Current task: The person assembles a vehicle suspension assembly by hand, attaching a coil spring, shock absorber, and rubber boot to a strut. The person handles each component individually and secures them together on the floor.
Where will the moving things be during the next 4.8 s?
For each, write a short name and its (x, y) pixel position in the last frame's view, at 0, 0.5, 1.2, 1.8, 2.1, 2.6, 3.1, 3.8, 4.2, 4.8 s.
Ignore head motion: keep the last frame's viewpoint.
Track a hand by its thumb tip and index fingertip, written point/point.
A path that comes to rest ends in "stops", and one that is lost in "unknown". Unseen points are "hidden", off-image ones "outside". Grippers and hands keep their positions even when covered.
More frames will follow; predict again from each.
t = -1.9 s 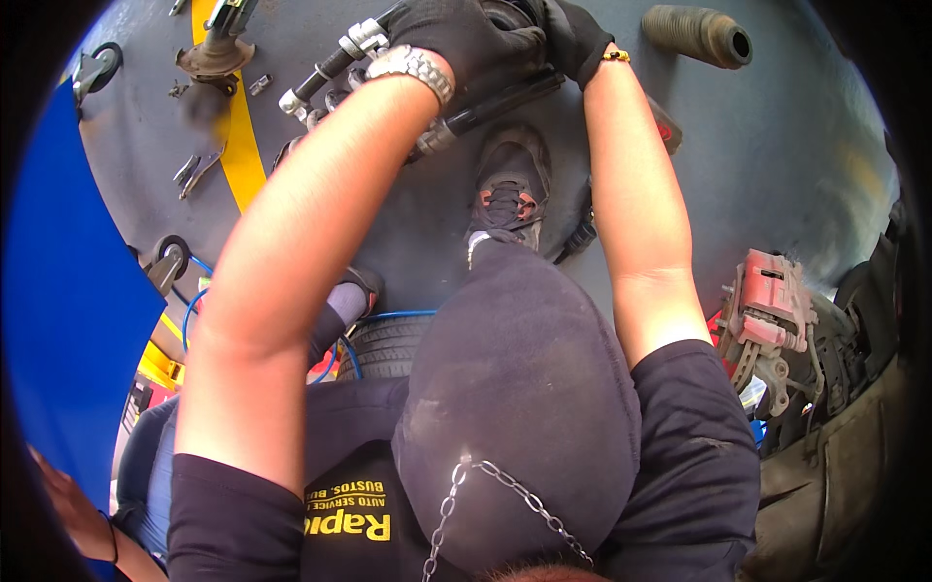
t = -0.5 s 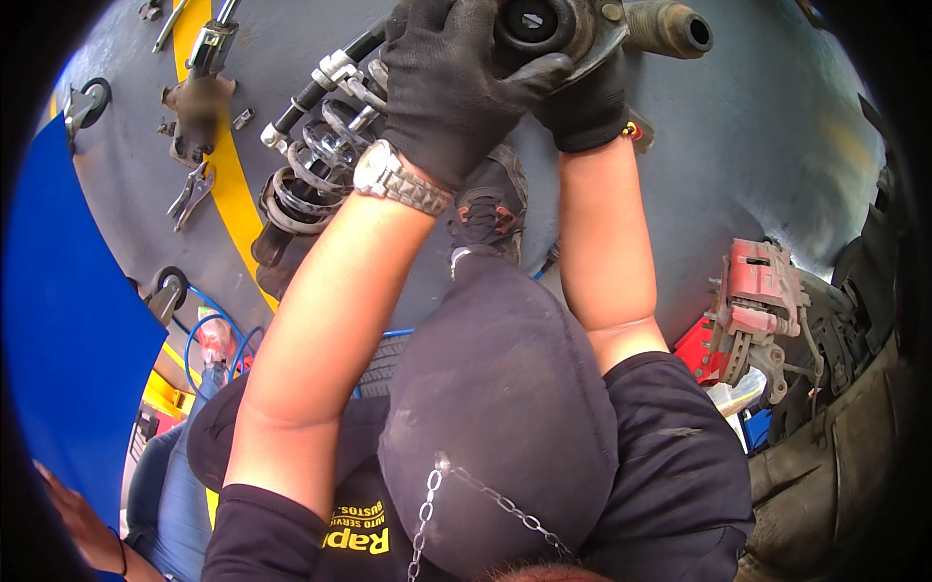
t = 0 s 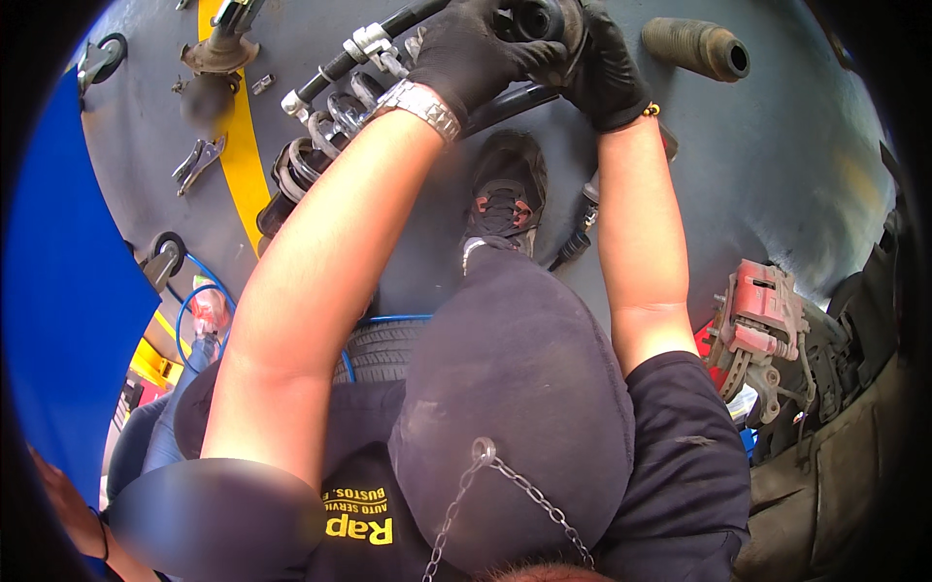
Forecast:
strut with coil spring and spring compressors: (338, 124) (338, 124) (338, 124) (338, 124) (338, 124) (338, 124) (338, 124) (338, 124) (338, 124) (377, 123)
round strut top mount: (536, 23) (510, 38) (551, 39) (534, 40) (536, 45) (537, 38) (539, 43) (506, 32) stops
left hand: (561, 52)/(522, 6) (399, 82)/(365, 48) (466, 40)/(464, 33) (462, 34)/(460, 27) (464, 30)/(462, 22) (506, 32)/(501, 12) (587, 81)/(521, 41) (567, 80)/(500, 51) (547, 91)/(505, 58) (306, 212)/(285, 173)
right hand: (599, 7)/outside (507, 7)/outside (593, 8)/(539, 5) (548, 1)/outside (552, 1)/outside outside (560, 43)/(524, 21) (495, 17)/(491, 20) (520, 27)/(509, 1) outside/(473, 10)

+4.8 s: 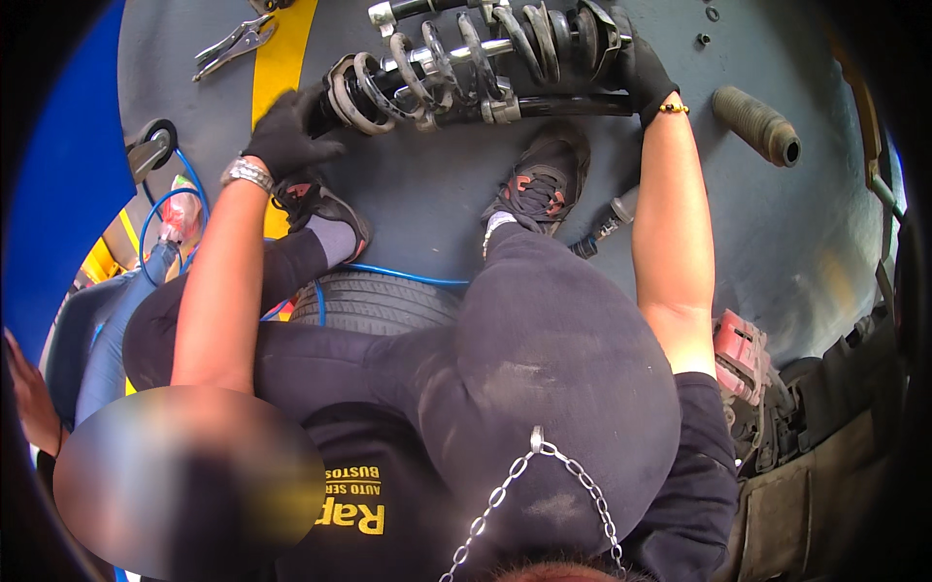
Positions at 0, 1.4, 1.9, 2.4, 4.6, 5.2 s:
round strut top mount: (591, 38) (588, 38) (601, 48) (592, 42) (565, 47) (561, 36)
left hand: (331, 135)/(320, 89) (346, 126)/(345, 93) (348, 123)/(346, 92) (349, 124)/(347, 91) (338, 140)/(346, 92) (346, 130)/(346, 88)
right hand: (613, 10)/(575, 6) outside/(575, 5) (566, 48)/(559, 20) (580, 45)/(573, 13) (584, 14)/(554, 14) (594, 42)/(576, 19)

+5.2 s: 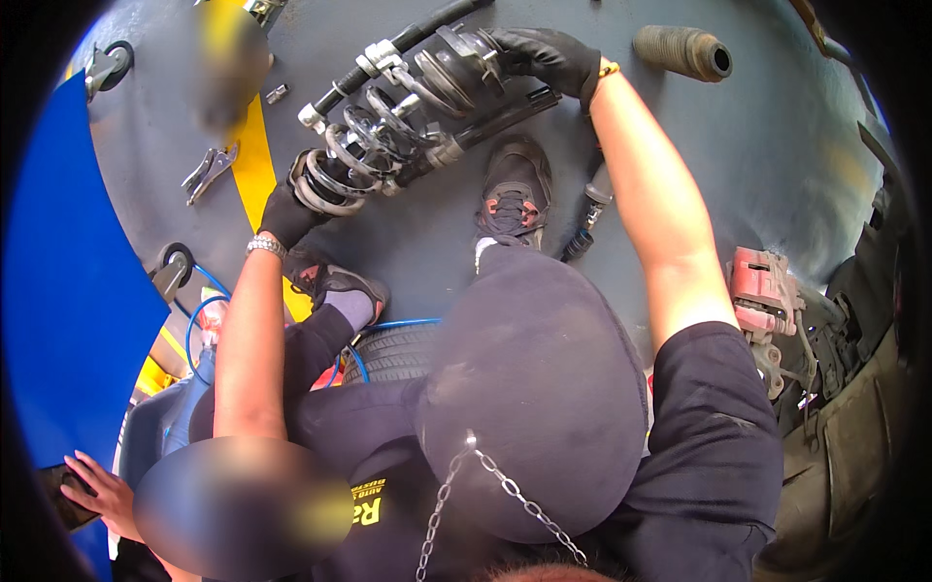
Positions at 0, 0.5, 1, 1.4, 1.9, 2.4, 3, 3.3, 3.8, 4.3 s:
strut with coil spring and spring compressors: (383, 128) (369, 135) (383, 127) (351, 116) (349, 120) (352, 117) (350, 119) (357, 117) (347, 118) (346, 105)
flat metal washer: outside outside outside outside outside outside outside outside (626, 30) hidden
small metal nut: outside outside outside outside outside (598, 4) (575, 24) stops
left hand: (334, 208)/(321, 171) (324, 215)/(308, 190) (341, 114)/(313, 77) (519, 78)/(492, 61) (513, 63)/(489, 55) (511, 64)/(488, 21) (507, 63)/(488, 27) (514, 66)/(489, 21) (502, 65)/(475, 9) (503, 64)/(478, 5)
right hand: (504, 50)/(480, 36) (490, 56)/(469, 38) (498, 64)/(494, 59) (551, 26)/(559, 30) outside (590, 19)/(588, 0) outside outside (587, 47)/(601, 39) (492, 57)/(485, 42)

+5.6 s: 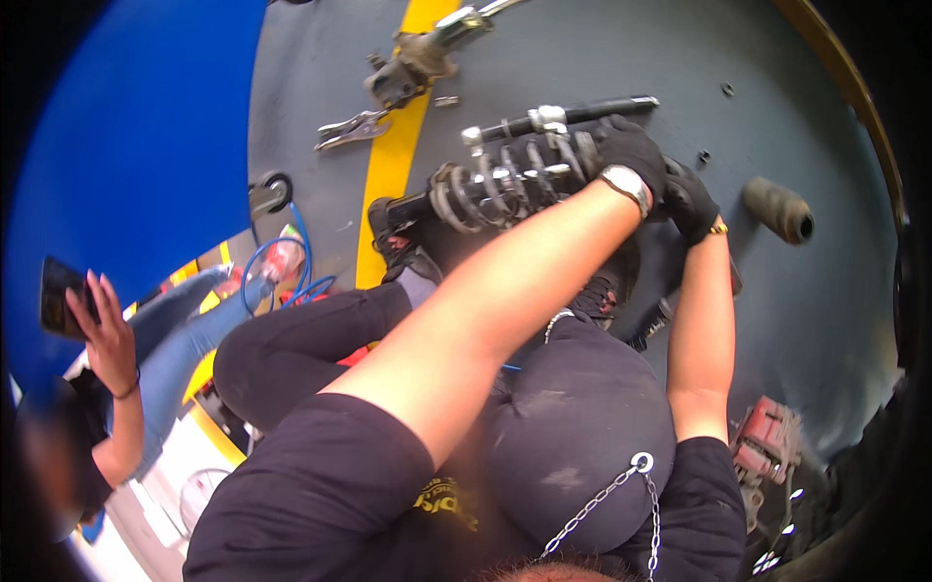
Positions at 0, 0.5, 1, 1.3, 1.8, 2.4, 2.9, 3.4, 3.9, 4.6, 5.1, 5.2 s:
strut with coil spring and spring compressors: (513, 178) (525, 188) (521, 189) (521, 189) (521, 189) (521, 189) (521, 189) (523, 178) (547, 198) (527, 179) (534, 198) (527, 192)
round strut top mount: (633, 163) (644, 160) (639, 157) (639, 155) (639, 151) (634, 151) (624, 154) (618, 150) (623, 151) (613, 147) (624, 153) (623, 147)
left hand: (654, 180)/(634, 149) (663, 182)/(648, 149) (652, 219)/(652, 192) (455, 365)/(464, 334) (452, 370)/(457, 336) (456, 381)/(467, 345) (456, 387)/(468, 349) (469, 346)/(468, 301) (605, 196)/(581, 149) (589, 154)/(608, 119) (602, 164)/(606, 122) (611, 165)/(612, 140)
right hand: (657, 179)/(638, 162) (668, 187)/(657, 164) (661, 166)/(652, 136) (647, 146)/(647, 124) (647, 132)/(639, 115) (631, 149)/(646, 116) (613, 159)/(642, 127) (595, 161)/(643, 123) (599, 186)/(636, 125) (598, 184)/(635, 124) (605, 183)/(643, 129) (608, 185)/(643, 134)

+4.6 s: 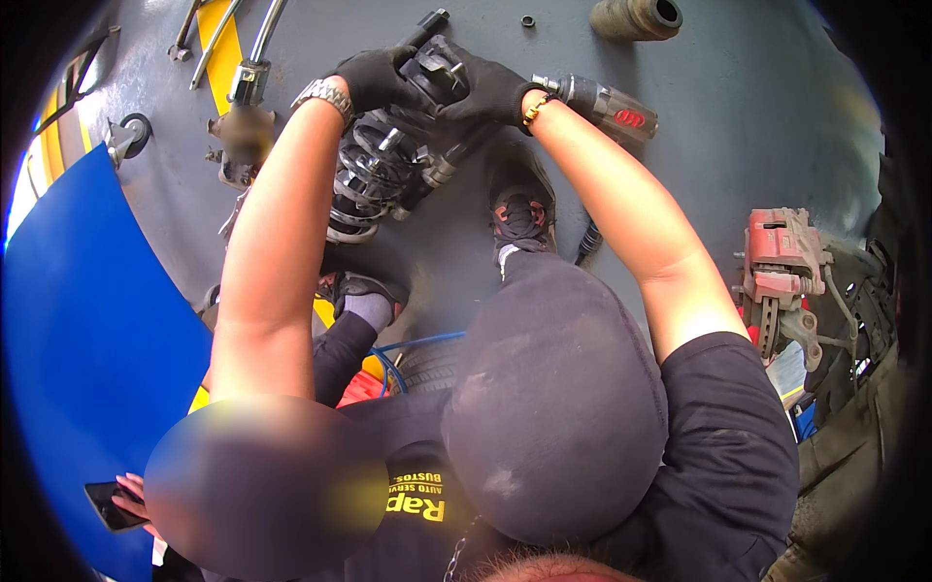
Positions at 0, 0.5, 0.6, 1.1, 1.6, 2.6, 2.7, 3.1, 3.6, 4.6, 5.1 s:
strut with coil spring and spring compressors: (376, 160) (391, 172) (382, 171) (405, 160) (369, 160) stops
round strut top mount: (434, 76) (444, 73) (439, 69) (483, 49) (499, 39) (587, 177) (577, 175) (550, 163) (557, 150) (408, 146) (395, 154)
flat metal washer: hidden hidden hidden hidden hidden hidden hidden hidden hidden (512, 127) (494, 52)
left hand: (415, 98)/(416, 56) (429, 98)/(413, 59) (437, 93)/(429, 71) (457, 91)/(450, 48) (513, 87)/(460, 26) (591, 215)/(578, 172) (576, 195)/(553, 159) (546, 161)/(536, 145) (561, 144)/(552, 128) (400, 120)/(433, 99) (372, 153)/(411, 113)
right hand: (439, 117)/(440, 42) (445, 112)/(445, 40) (451, 111)/(452, 44) (484, 53)/(479, 5) (511, 41)/(507, 18) (588, 199)/(593, 145) (578, 185)/(579, 152) (588, 145)/(554, 128) (597, 141)/(567, 118) (552, 115)/(523, 101) (501, 44)/(503, 29)

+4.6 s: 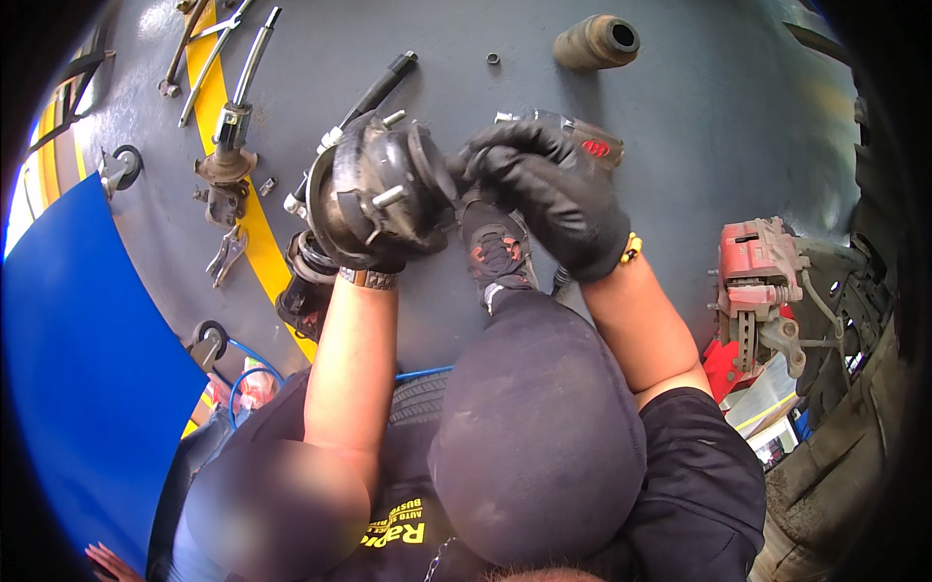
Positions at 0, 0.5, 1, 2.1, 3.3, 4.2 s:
strut with coil spring and spring compressors: (309, 240) (309, 240) (309, 240) (309, 240) (363, 199) (370, 200)
round strut top mount: (382, 189) (368, 198) (428, 237) (418, 299) stops
ribbed rubber dust boot: (597, 42) (597, 42) (597, 42) (464, 92) (441, 99) (437, 102)
flat metal washer: (469, 172) (465, 92) (454, 94) hidden hidden hidden
left hand: (372, 164)/(404, 143) (346, 197)/(384, 158) (412, 242)/(412, 203) (454, 261)/(436, 232) (356, 189)/(326, 159) (366, 258)/(378, 209)
right hand: (507, 157)/(481, 145) (471, 84)/(474, 68) (594, 69)/(660, 56) (476, 56)/(510, 54) (459, 60)/(487, 49) (457, 57)/(477, 52)

